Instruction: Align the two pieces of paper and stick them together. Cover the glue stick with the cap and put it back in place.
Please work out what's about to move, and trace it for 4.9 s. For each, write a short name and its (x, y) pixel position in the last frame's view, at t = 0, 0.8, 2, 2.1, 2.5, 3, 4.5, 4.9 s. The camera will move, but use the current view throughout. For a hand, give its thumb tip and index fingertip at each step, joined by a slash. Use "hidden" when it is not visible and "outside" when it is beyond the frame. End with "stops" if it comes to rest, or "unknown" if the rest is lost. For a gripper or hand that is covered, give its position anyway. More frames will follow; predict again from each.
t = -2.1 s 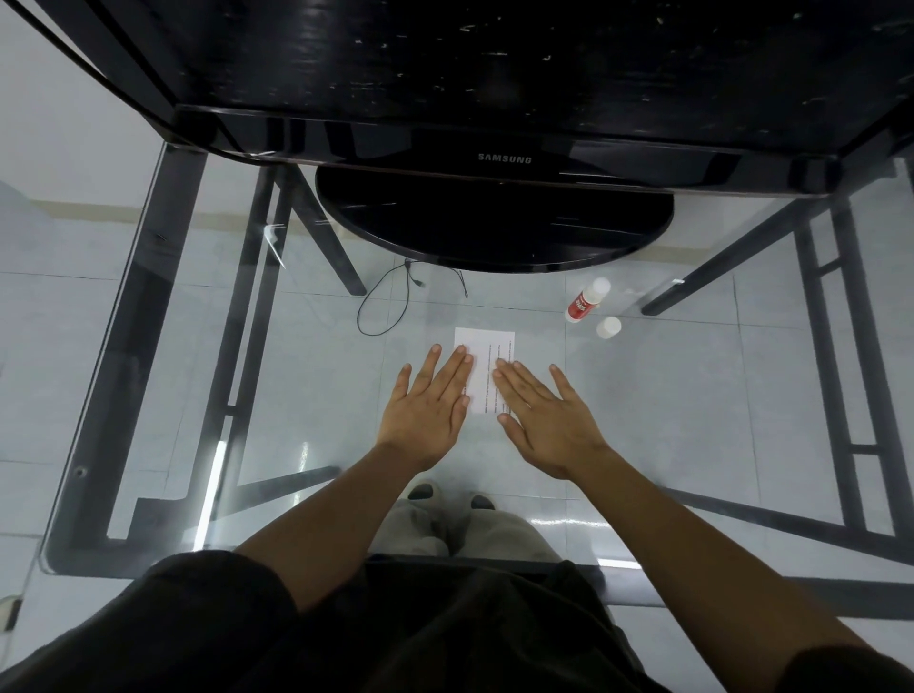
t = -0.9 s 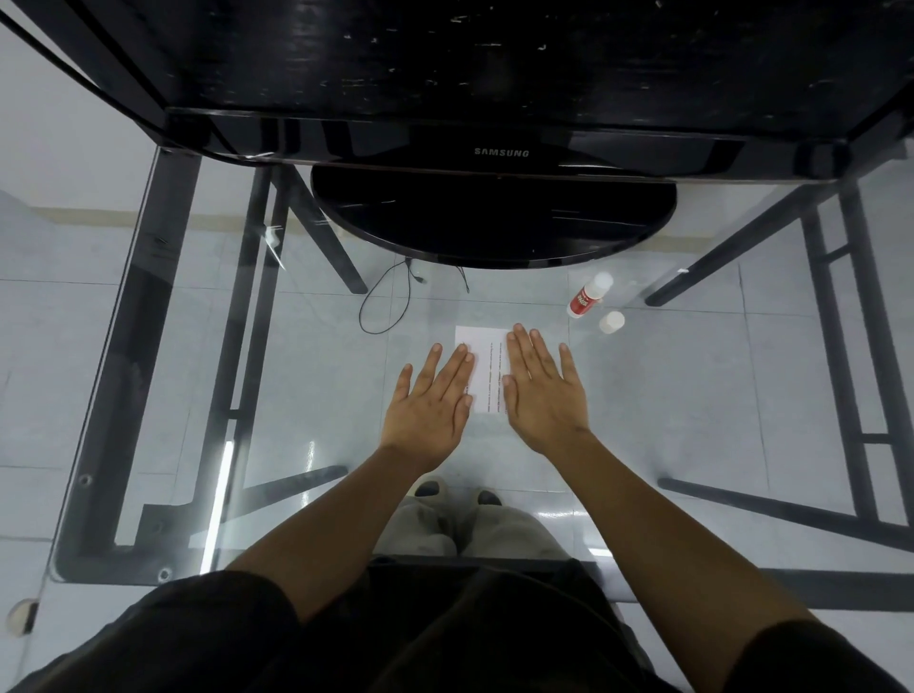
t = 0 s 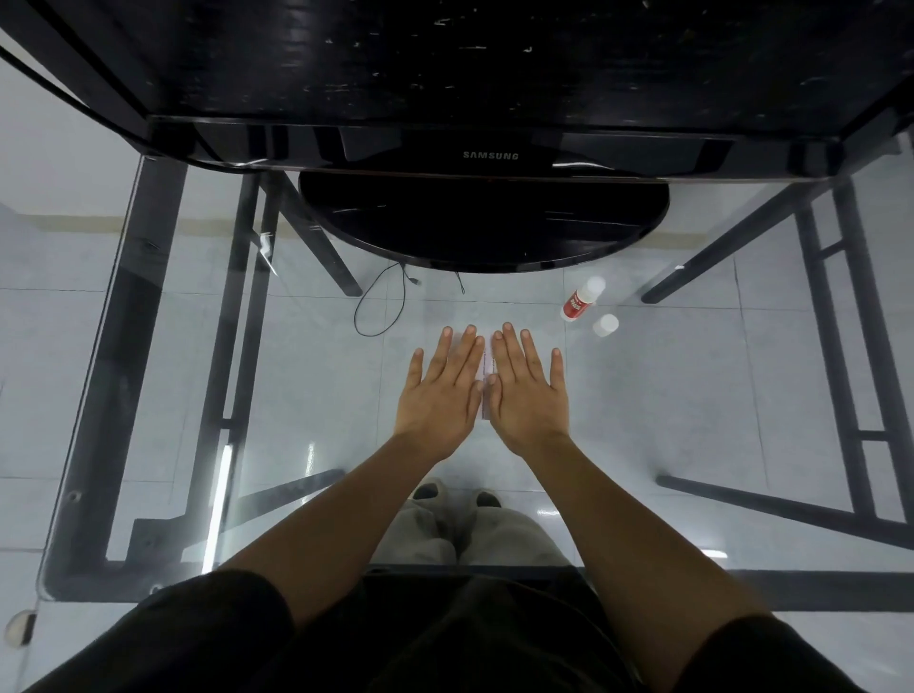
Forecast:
red and white glue stick: (581, 300) (581, 300) (581, 300) (581, 300) (581, 300) (588, 296) (536, 222) (531, 208)
left hand: (480, 380)/(470, 333) (481, 379)/(454, 330) (464, 368)/(451, 317) (484, 361)/(472, 309) (566, 316)/(546, 272) (591, 313)/(580, 292) (456, 218)/(477, 250) (474, 239)/(487, 256)
right hand: (484, 376)/(503, 328) (493, 389)/(509, 340) (512, 392)/(534, 343) (528, 400)/(554, 354) (551, 407)/(591, 363) (551, 405)/(591, 364) (539, 202)/(518, 194) (549, 183)/(526, 169)

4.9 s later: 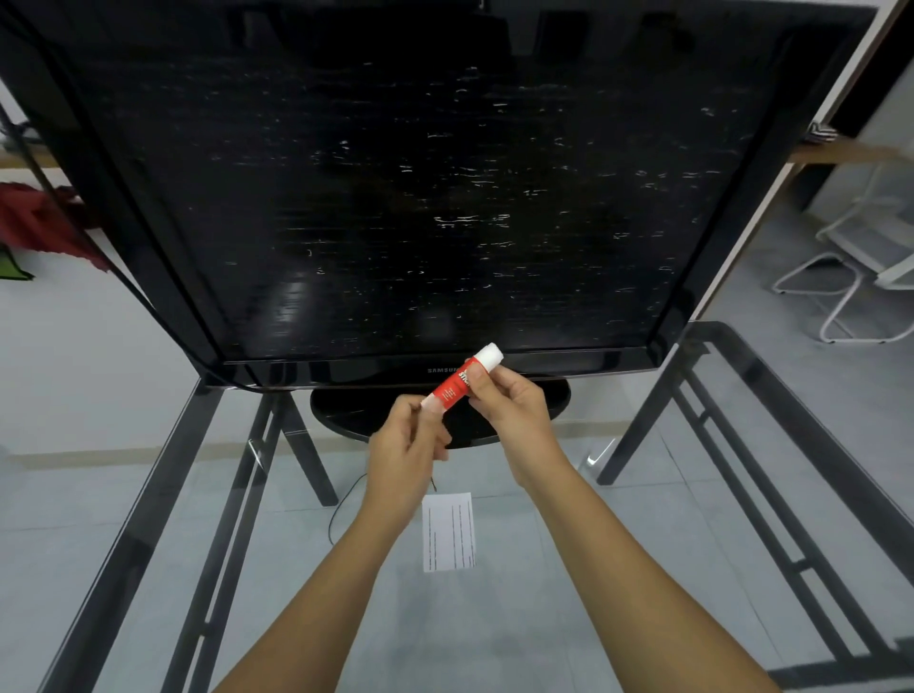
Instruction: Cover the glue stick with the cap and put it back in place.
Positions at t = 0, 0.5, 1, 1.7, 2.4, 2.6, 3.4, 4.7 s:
red and white glue stick: (461, 381) (466, 379) (465, 380) (473, 395) (450, 406) (453, 408) (457, 416) (497, 468)
white glue stick cap: hidden hidden hidden hidden hidden (524, 442) (492, 397) (508, 457)
left hand: (436, 398)/(444, 410) (442, 401)/(446, 408) (451, 406)/(448, 402) (466, 424)/(447, 395) (444, 438)/(427, 415) (448, 440)/(431, 417) (444, 441)/(433, 410) (416, 481)/(402, 458)
right hand: (468, 370)/(457, 366) (475, 369)/(464, 366) (475, 371)/(463, 366) (487, 385)/(475, 383) (556, 504)/(535, 460) (524, 449)/(524, 423) (495, 400)/(491, 382) (498, 471)/(496, 473)

